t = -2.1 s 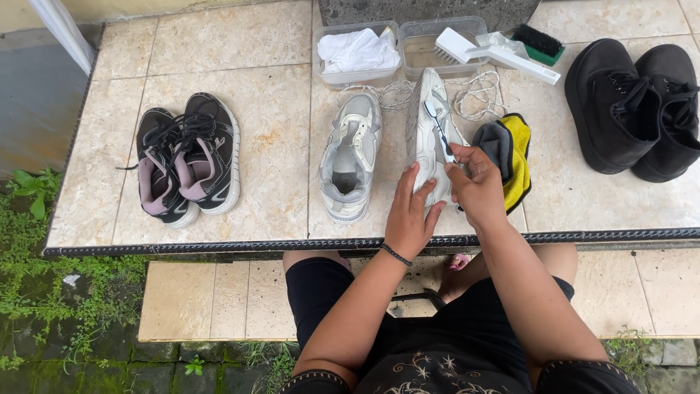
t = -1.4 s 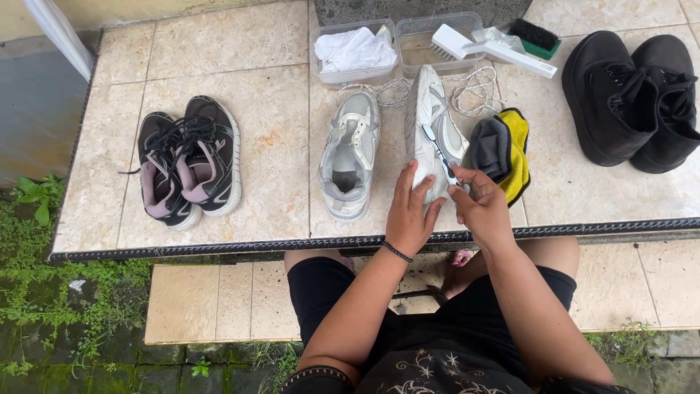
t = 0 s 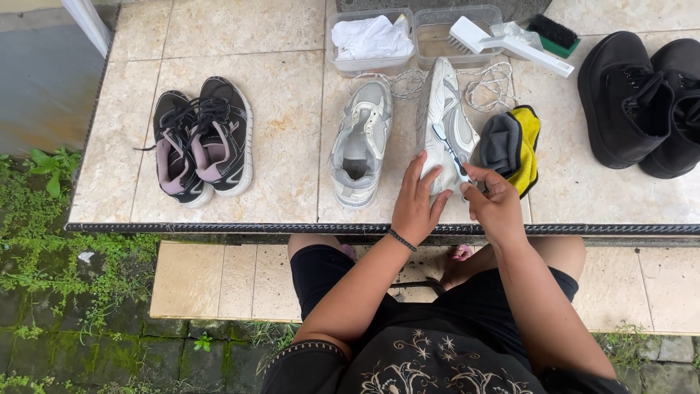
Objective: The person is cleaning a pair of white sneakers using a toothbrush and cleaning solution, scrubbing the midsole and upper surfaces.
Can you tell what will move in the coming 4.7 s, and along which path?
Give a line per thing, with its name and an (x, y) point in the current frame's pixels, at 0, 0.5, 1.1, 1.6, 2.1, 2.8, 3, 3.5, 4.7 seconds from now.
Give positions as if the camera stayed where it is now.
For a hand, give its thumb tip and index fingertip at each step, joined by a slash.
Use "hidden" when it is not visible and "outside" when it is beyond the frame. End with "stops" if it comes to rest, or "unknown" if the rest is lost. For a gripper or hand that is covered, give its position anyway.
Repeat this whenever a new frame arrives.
blue and white toothbrush: (453, 159) (451, 160) (457, 142) (458, 159) (457, 179) (454, 165) (453, 146) (459, 150) (459, 147)
left hand: (448, 189)/(441, 167) (448, 190)/(435, 162) (449, 188)/(436, 163) (449, 188)/(435, 161) (449, 188)/(421, 157) (449, 188)/(421, 156) (448, 188)/(421, 157) (449, 189)/(428, 157) (448, 189)/(429, 158)
right hand: (465, 185)/(464, 169) (467, 182)/(464, 163) (476, 169)/(473, 150) (476, 185)/(472, 166) (476, 211)/(473, 191) (470, 191)/(468, 169) (467, 171)/(466, 151) (471, 174)/(471, 154) (464, 173)/(466, 155)

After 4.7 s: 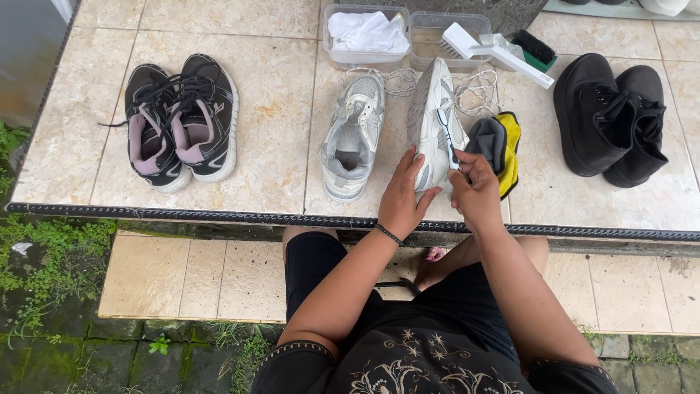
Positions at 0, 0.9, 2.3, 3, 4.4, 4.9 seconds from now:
blue and white toothbrush: (450, 146) (450, 107) (447, 143) (448, 139) (448, 132) (445, 146)
right hand: (454, 171)/(456, 154) (450, 130)/(452, 114) (449, 171)/(453, 147) (450, 165)/(455, 142) (449, 158)/(453, 134) (449, 170)/(451, 144)

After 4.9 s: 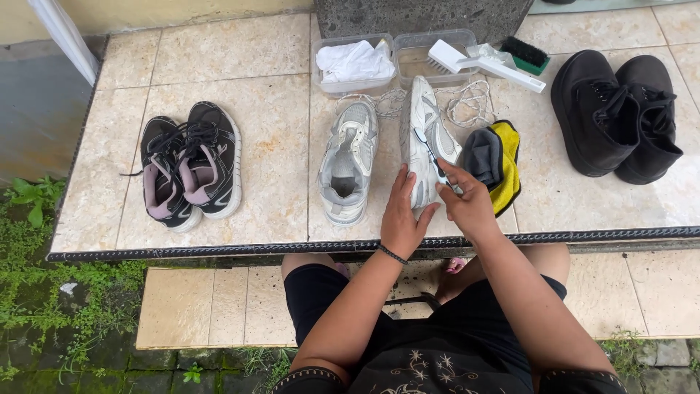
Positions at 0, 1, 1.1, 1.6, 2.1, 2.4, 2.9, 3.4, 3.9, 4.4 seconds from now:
blue and white toothbrush: (436, 164) (439, 179) (438, 177) (434, 184) (428, 205) (428, 219) (428, 207) (428, 201) (429, 202) (435, 195)
right hand: (444, 188)/(443, 162) (452, 206)/(447, 178) (450, 204)/(445, 176) (442, 211)/(440, 181) (436, 229)/(434, 203) (436, 240)/(432, 215) (435, 228)/(432, 202) (436, 225)/(434, 200) (439, 226)/(436, 201) (441, 223)/(441, 197)

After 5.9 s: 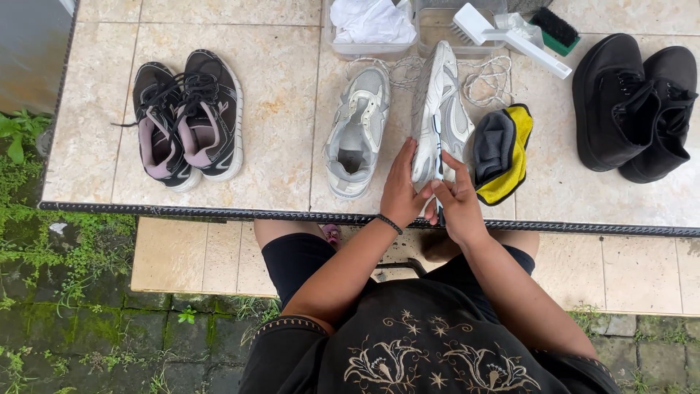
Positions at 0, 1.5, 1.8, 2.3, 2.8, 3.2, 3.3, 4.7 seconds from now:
blue and white toothbrush: (440, 160) (449, 167) (448, 150) (455, 173) (450, 187) (450, 145) (450, 158) (441, 179)
right hand: (436, 181)/(443, 155) (457, 196)/(454, 168) (456, 177)/(454, 150) (461, 201)/(460, 171) (453, 215)/(455, 187) (451, 172)/(454, 146) (451, 186)/(454, 158) (438, 206)/(446, 175)

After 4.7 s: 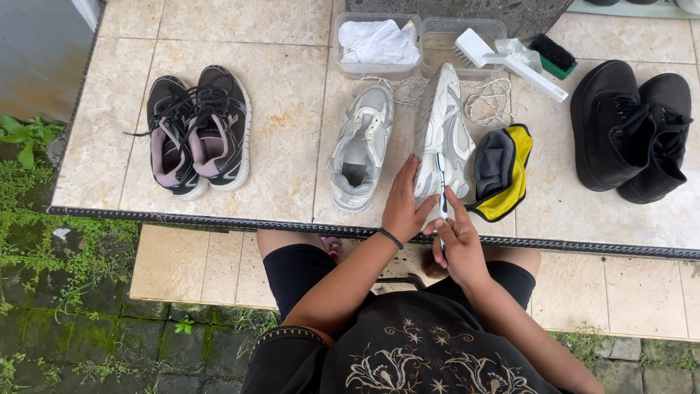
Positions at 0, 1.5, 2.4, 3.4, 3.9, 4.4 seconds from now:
blue and white toothbrush: (443, 194) (446, 199) (437, 179) (431, 199) (437, 203) (467, 191)
right hand: (440, 221)/(448, 190) (442, 224)/(450, 194) (436, 204)/(445, 174) (431, 226)/(438, 196) (436, 229)/(443, 199) (464, 220)/(476, 190)

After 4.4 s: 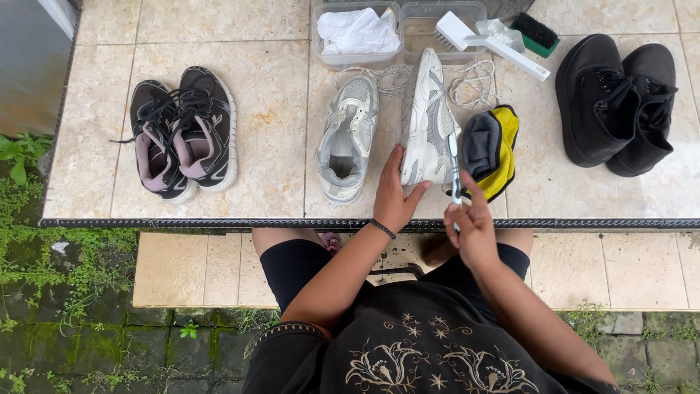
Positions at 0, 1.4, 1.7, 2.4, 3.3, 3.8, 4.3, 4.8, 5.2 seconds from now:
blue and white toothbrush: (455, 176) (538, 51) (418, 74) (425, 111) (421, 87) (422, 100) (421, 108) (416, 121) (414, 113)
yellow and grey cloth: (489, 151) (478, 144) (454, 141) (456, 139) (455, 132) (454, 138) stops
left hand: (427, 181)/(398, 147) (446, 178)/(407, 123) (438, 177)/(409, 137) (440, 179)/(415, 138) (439, 179)/(414, 144) (440, 178)/(412, 139) stops
right hand: (453, 206)/(464, 175) (498, 96)/(498, 107) (424, 96)/(427, 88) (432, 133)/(434, 122) (423, 111)/(429, 98) (432, 125)/(431, 118) (433, 132)/(429, 125) (427, 142)/(427, 137) (426, 130)/(427, 125)

